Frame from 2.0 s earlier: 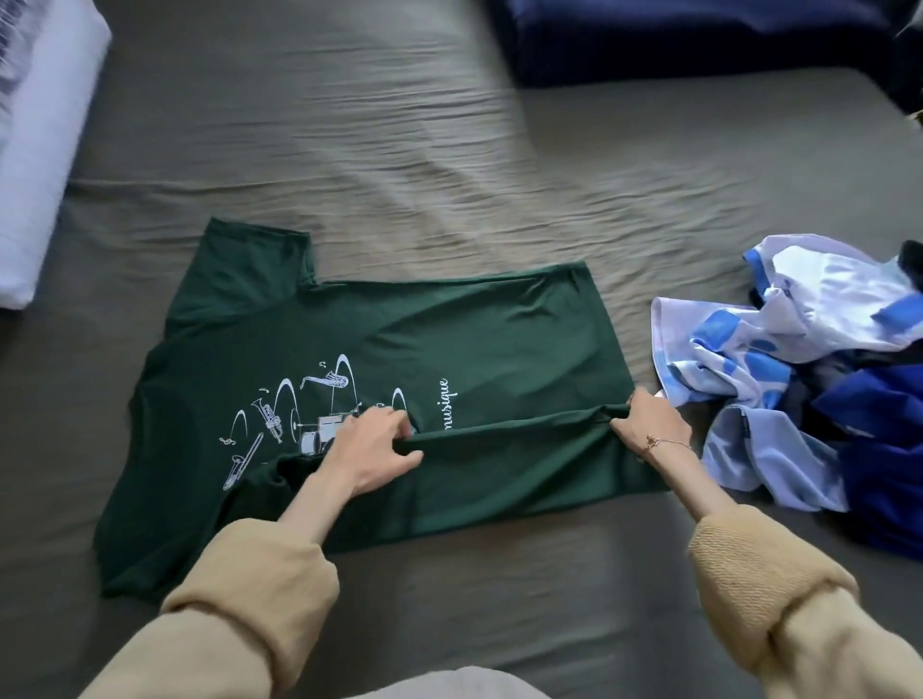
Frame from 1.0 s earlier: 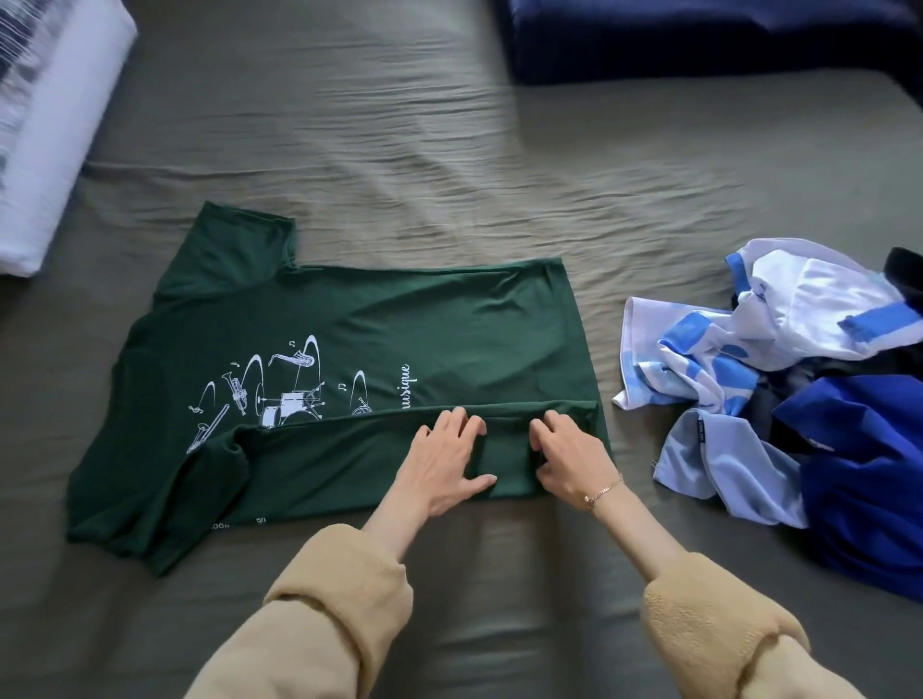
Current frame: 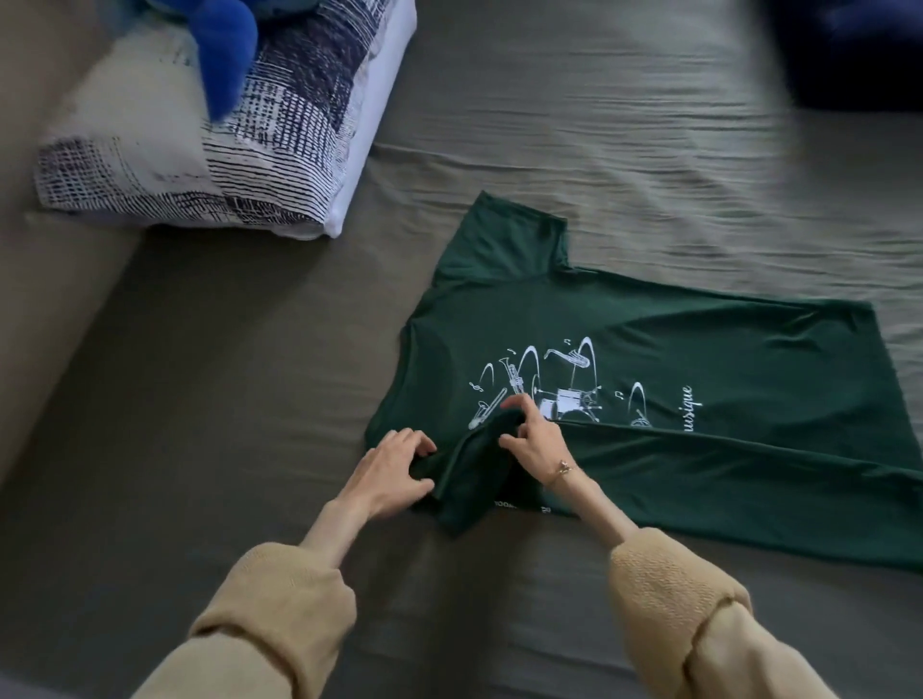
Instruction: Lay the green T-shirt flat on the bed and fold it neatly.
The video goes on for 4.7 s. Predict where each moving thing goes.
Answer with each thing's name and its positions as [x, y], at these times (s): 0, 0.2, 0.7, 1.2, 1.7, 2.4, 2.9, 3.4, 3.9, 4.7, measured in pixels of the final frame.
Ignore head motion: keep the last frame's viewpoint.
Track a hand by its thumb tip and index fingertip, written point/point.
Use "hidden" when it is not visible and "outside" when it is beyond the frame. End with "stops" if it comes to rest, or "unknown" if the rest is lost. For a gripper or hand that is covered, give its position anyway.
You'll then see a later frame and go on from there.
green T-shirt: [627, 404] [626, 401] [624, 394] [619, 396] [621, 393] [620, 395] [626, 395] [620, 387] [620, 388] [610, 433]
left hand: [428, 475]/[434, 450] [457, 448]/[442, 444] [433, 424]/[413, 437] [432, 378]/[416, 362] [445, 415]/[470, 366] [384, 456]/[421, 449] [438, 424]/[454, 416] [577, 342]/[595, 310] [596, 302]/[607, 267] [558, 413]/[560, 400]
right hand: [505, 438]/[501, 411] [519, 398]/[502, 389] [512, 406]/[507, 347] [479, 367]/[494, 361] [499, 427]/[466, 404] [549, 476]/[528, 457] [556, 456]/[526, 459] [735, 370]/[718, 340] [799, 325]/[799, 315] [880, 449]/[847, 431]

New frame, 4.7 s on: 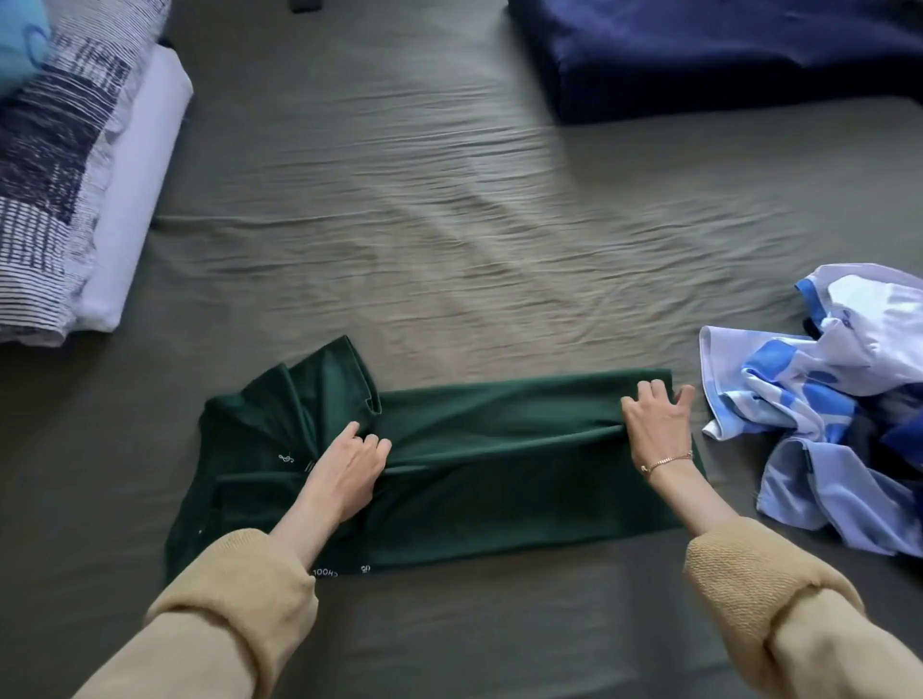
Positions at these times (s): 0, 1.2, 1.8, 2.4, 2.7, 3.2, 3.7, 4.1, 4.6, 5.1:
green T-shirt: [425, 468] [439, 482] [409, 475] [415, 466] [407, 473] [419, 464] [424, 466] [442, 489] [426, 480] [444, 474]
left hand: [370, 462]/[375, 447] [332, 420]/[341, 395] [254, 413]/[251, 371] [185, 515]/[241, 489] [222, 542]/[228, 519] [224, 502]/[239, 488] [218, 476]/[222, 440] [324, 468]/[341, 455] [544, 468]/[553, 440] [616, 441]/[632, 415]
right hand: [648, 421]/[626, 409] [426, 434]/[420, 423] [311, 390]/[313, 378] [269, 541]/[258, 530] [266, 504]/[236, 497] [306, 501]/[301, 479] [322, 481]/[329, 456] [425, 454]/[420, 442] [640, 426]/[664, 403] [660, 381]/[671, 379]

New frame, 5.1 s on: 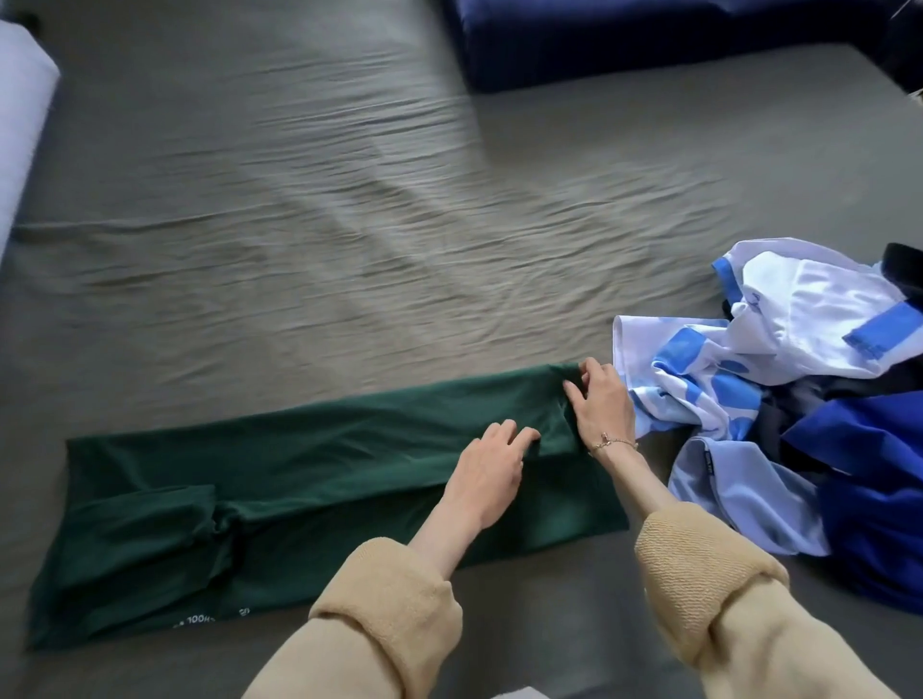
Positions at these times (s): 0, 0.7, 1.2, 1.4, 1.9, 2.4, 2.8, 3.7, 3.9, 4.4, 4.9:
green T-shirt: [339, 497] [302, 506] [221, 538] [204, 525] [202, 523] [204, 519] [207, 518] [211, 520] [211, 513] [218, 513] [179, 523]
left hand: [517, 450]/[537, 420] [444, 445]/[461, 429] [209, 525]/[230, 480] [135, 521]/[147, 491] [103, 495]/[86, 509] [98, 554]/[115, 537] [96, 609]/[76, 612] [72, 630]/[62, 599] [42, 570]/[56, 530] [340, 557]/[309, 539] [266, 572]/[258, 560]
right hand: [569, 380]/[582, 375] [441, 414]/[447, 417] [200, 465]/[210, 456] [131, 471]/[171, 445] [195, 467]/[186, 463] [113, 463]/[132, 455] [129, 449]/[143, 426] [103, 491]/[95, 442] [196, 441]/[196, 402] [317, 422]/[344, 403] [278, 411]/[285, 420]

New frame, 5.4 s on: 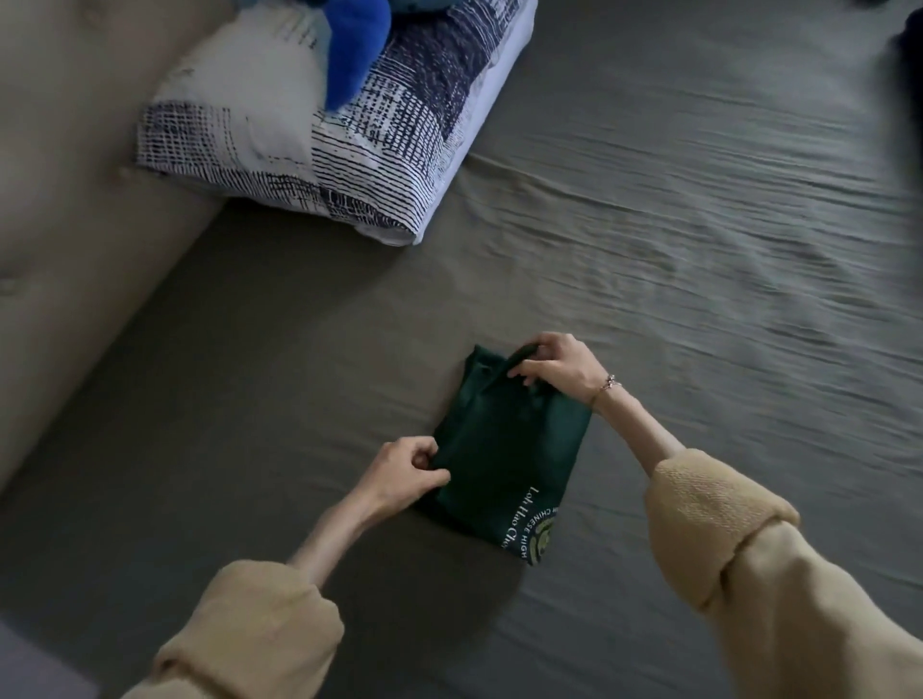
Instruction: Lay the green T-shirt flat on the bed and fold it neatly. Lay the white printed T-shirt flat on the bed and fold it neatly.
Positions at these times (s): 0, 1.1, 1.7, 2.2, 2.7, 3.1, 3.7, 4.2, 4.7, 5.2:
green T-shirt: [508, 450] [492, 449] [385, 400] [402, 512] [394, 510] [274, 535] [46, 585] [388, 566] stops
left hand: [447, 472]/[440, 468] [475, 379]/[472, 377] [361, 383]/[385, 354] [313, 546]/[354, 561] [396, 541]/[368, 513] [291, 549]/[291, 531] [95, 563]/[92, 575] [297, 439]/[293, 427] [780, 492]/[765, 466] outside
right hand: [524, 368]/[518, 360] [527, 383]/[524, 377] [446, 392]/[432, 368] [420, 598]/[404, 576] [422, 418]/[465, 372] [348, 418]/[370, 406] [223, 434]/[253, 429] [399, 402]/[409, 403] [868, 511]/[864, 508] outside

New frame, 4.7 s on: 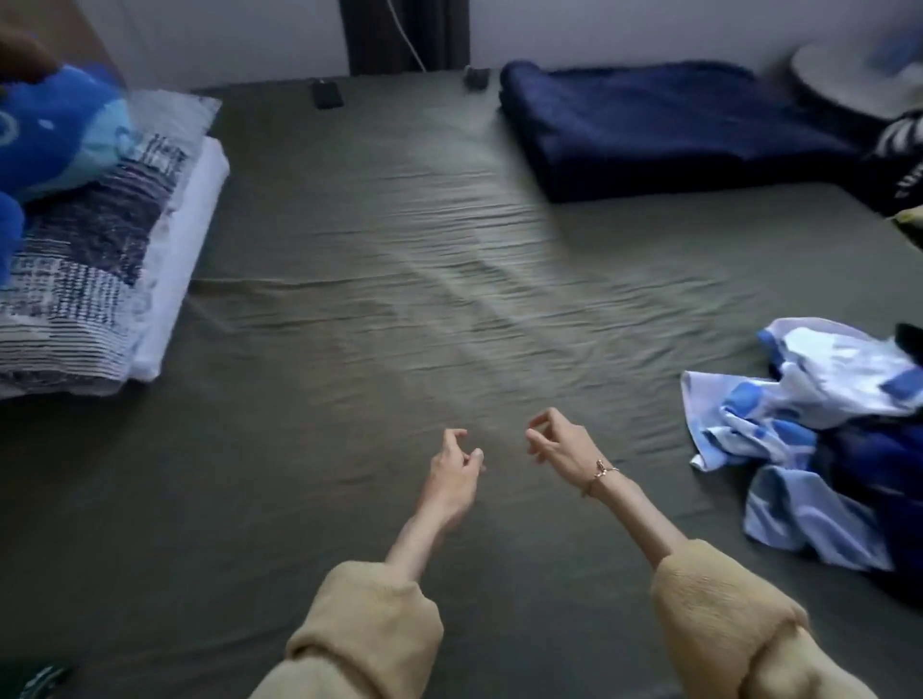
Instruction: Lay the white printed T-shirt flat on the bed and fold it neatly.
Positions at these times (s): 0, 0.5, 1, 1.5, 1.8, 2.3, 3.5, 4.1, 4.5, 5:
white T-shirt with blue flame print: [800, 389] [800, 389] [795, 371] [786, 384] [761, 366] [590, 369] [545, 426] [543, 427] [520, 446] [517, 457]
left hand: [476, 449]/[468, 435] [800, 427]/[789, 416] outside/[905, 395] [826, 281]/[836, 302] [732, 226]/[756, 243] [459, 214]/[485, 209] [432, 393]/[378, 365] [457, 404]/[467, 404] [403, 491]/[429, 481] [543, 473]/[532, 493]
right hand: [526, 433]/[529, 432] [858, 416]/[843, 405] outside/[900, 371] [844, 376]/[836, 342] [807, 331]/[810, 327] [649, 314]/[655, 310] [569, 397]/[576, 372] [563, 435]/[551, 405] [489, 536]/[461, 522] [603, 452]/[586, 440]

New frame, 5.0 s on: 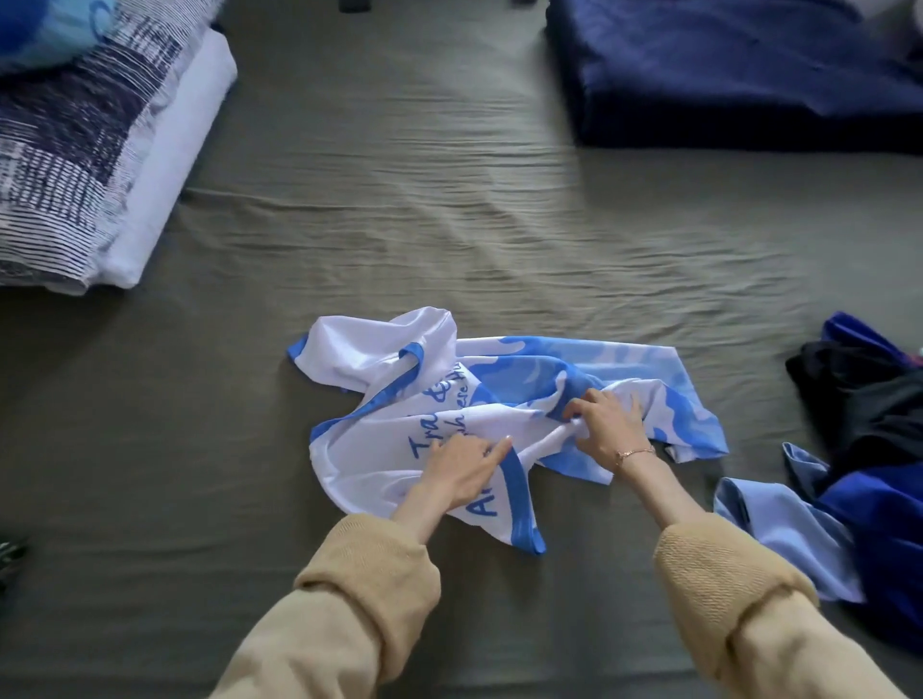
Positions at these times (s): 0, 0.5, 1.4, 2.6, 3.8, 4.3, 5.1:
white T-shirt with blue flame print: [490, 418] [488, 405] [501, 246] [469, 398] [506, 388] [505, 396] [489, 401]
left hand: [506, 438]/[496, 457] [521, 433]/[506, 423] [344, 80]/[321, 50] [360, 534]/[348, 492] [613, 453]/[611, 451] [665, 535]/[668, 522] [359, 466]/[350, 444]
right hand: [579, 427]/[564, 411] [578, 425]/[564, 410] [628, 136]/[668, 85] [607, 509]/[615, 485] [639, 433]/[635, 417] [703, 479]/[720, 480] [486, 476]/[480, 470]

